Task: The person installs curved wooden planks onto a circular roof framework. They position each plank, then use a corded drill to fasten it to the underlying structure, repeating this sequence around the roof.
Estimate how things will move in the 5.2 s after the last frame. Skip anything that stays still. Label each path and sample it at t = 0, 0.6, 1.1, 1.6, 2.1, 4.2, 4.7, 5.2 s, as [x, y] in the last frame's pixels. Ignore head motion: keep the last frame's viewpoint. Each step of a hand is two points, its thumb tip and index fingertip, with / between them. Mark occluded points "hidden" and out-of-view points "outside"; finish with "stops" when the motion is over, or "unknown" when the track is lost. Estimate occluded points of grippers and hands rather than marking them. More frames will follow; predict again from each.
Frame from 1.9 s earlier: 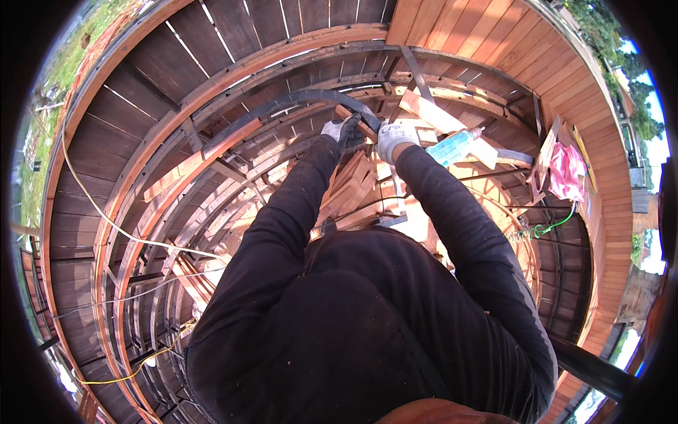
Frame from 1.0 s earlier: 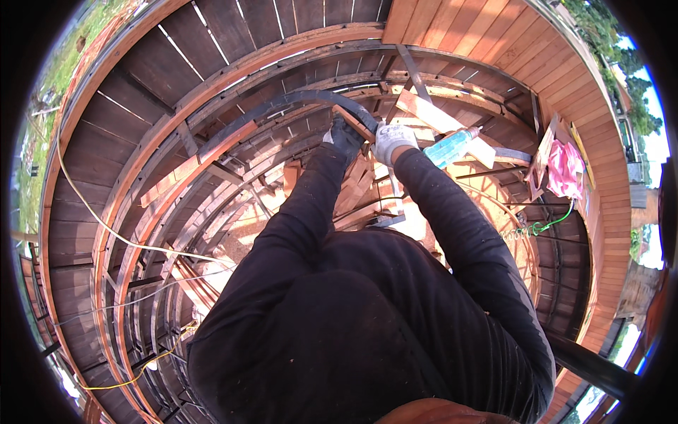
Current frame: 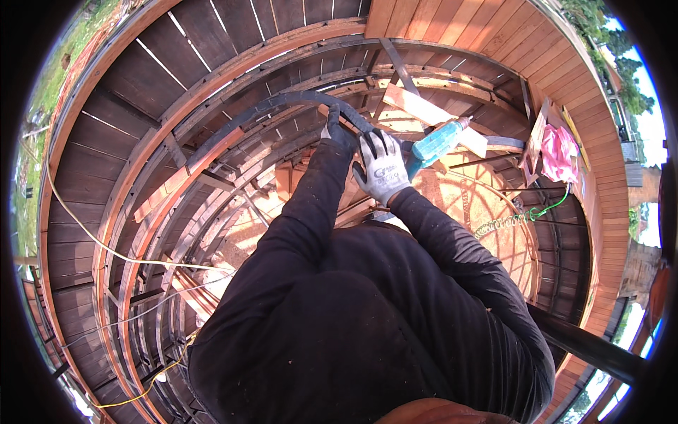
left hand: [333, 106]/[345, 106] [329, 106]/[338, 105] [340, 109]/[341, 104] [343, 115]/[342, 107] [322, 118]/[330, 115] [326, 108]/[339, 107] [331, 104]/[336, 107] [325, 103]/[329, 107]
right hand: [358, 167]/[364, 136] [418, 263]/[426, 263] [414, 249]/[422, 248] [411, 246]/[422, 243] [409, 250]/[417, 248] [367, 144]/[375, 132] [366, 142]/[375, 125] [358, 150]/[363, 132]

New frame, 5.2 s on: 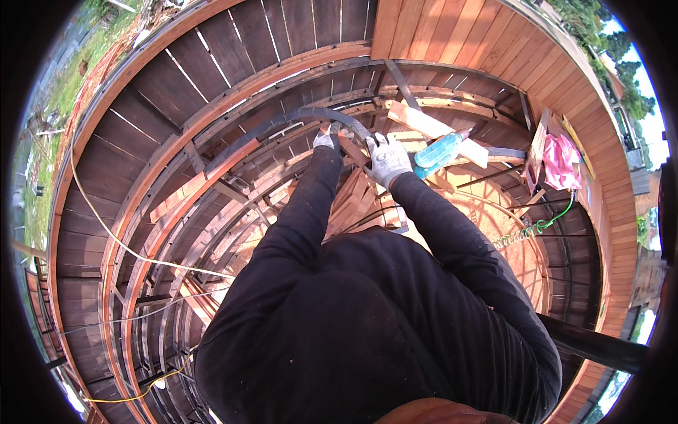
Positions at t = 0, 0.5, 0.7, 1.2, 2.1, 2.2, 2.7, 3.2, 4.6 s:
left hand: [335, 121]/[339, 125] [333, 125]/[335, 124] [338, 121]/[338, 121] [344, 124]/[341, 122] [346, 124]/[345, 126] [346, 125]/[344, 126] [330, 129]/[334, 129] [336, 139]/[340, 105] [340, 138]/[341, 108]
right hand: [366, 163]/[370, 146] [367, 161]/[379, 135] stops

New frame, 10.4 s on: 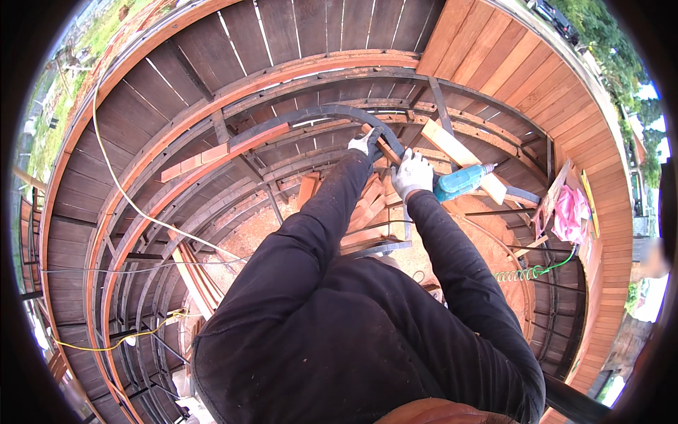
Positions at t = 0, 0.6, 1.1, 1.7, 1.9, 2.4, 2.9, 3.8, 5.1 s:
short wooden plank: [382, 145] [376, 142] [367, 141] [330, 138] [319, 157] [345, 275] [352, 308] [385, 256] [314, 227]
left hand: [377, 128]/[378, 133] [374, 125]/[371, 132] [367, 123]/[366, 123] [327, 117]/[328, 116] [311, 134]/[310, 138] [335, 259]/[331, 264] [343, 289]/[339, 296] [394, 236]/[400, 227] [317, 197]/[317, 187]
right hand: [395, 168]/[411, 150] [391, 168]/[406, 151] [406, 254]/[412, 244] [580, 240]/[580, 237] [577, 221]/[575, 221] [572, 209]/[570, 204] [575, 215]/[575, 216] [469, 244]/[463, 239] [407, 242]/[403, 232]

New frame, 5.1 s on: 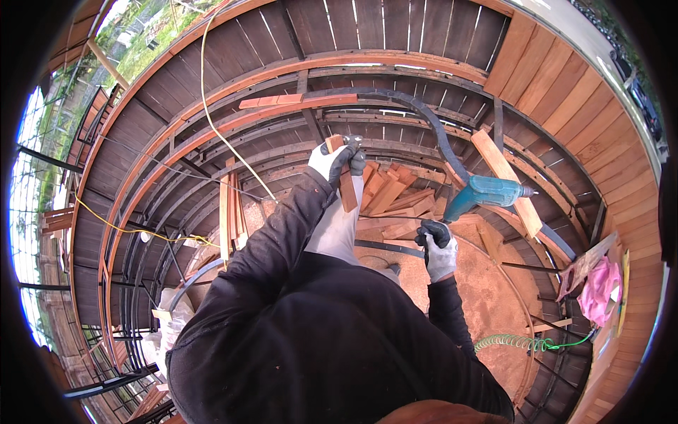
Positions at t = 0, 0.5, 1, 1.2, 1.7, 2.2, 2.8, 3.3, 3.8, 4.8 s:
short wooden plank: [342, 173] [344, 96] [346, 96] [346, 95] [346, 95] [346, 101] [341, 98] [341, 150] [339, 166] [378, 130]
teal corded drill: [490, 192] [490, 192] [490, 192] [490, 192] [490, 192] [490, 192] [490, 192] [490, 192] [498, 217] [398, 203]
left hand: [353, 146]/[358, 142] [351, 72]/[352, 74] [354, 86]/[356, 83] [354, 85]/[357, 82] [355, 84]/[357, 81] [354, 84]/[358, 84] [351, 80]/[357, 80] [356, 141]/[361, 144] [354, 156]/[363, 159] [394, 121]/[408, 122]
right hand: [425, 234]/[425, 223] [405, 114]/[406, 103] [386, 57]/[389, 52] [389, 58]/[391, 53] [391, 58]/[394, 55] [405, 52]/[406, 51] [412, 77]/[399, 75] [452, 203]/[494, 219] [469, 223]/[488, 230] [374, 244]/[403, 240]

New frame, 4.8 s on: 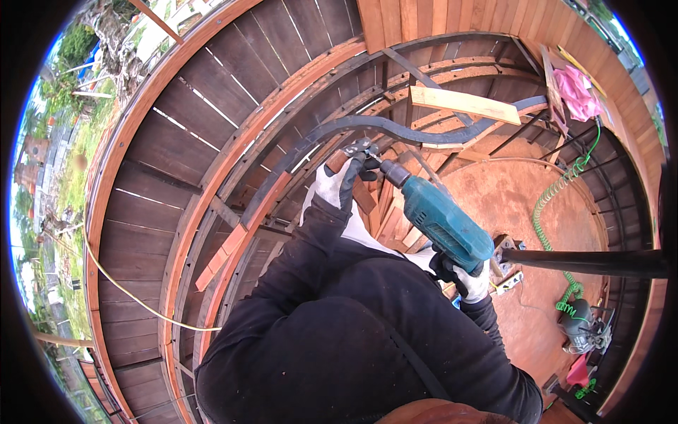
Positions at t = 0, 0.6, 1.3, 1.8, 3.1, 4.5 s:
short wooden plank: [352, 180] [340, 164] [348, 160] [370, 191] [388, 133] [388, 134]
teal corded drill: [440, 219] [429, 218] [452, 206] [490, 220] [431, 233] [417, 220]
metal screw: hidden [367, 153] [405, 118] [471, 123] [412, 159] [412, 151]
left hand: [358, 157]/[366, 145] [353, 157]/[354, 141] [353, 137]/[361, 134] [367, 182]/[376, 180] [389, 127]/[387, 124] [390, 126]/[387, 125]
right hand: [453, 266]/[462, 236] [434, 262]/[444, 222] [460, 242]/[447, 212] [494, 253]/[485, 221] [417, 267]/[446, 236] [405, 251]/[429, 226]

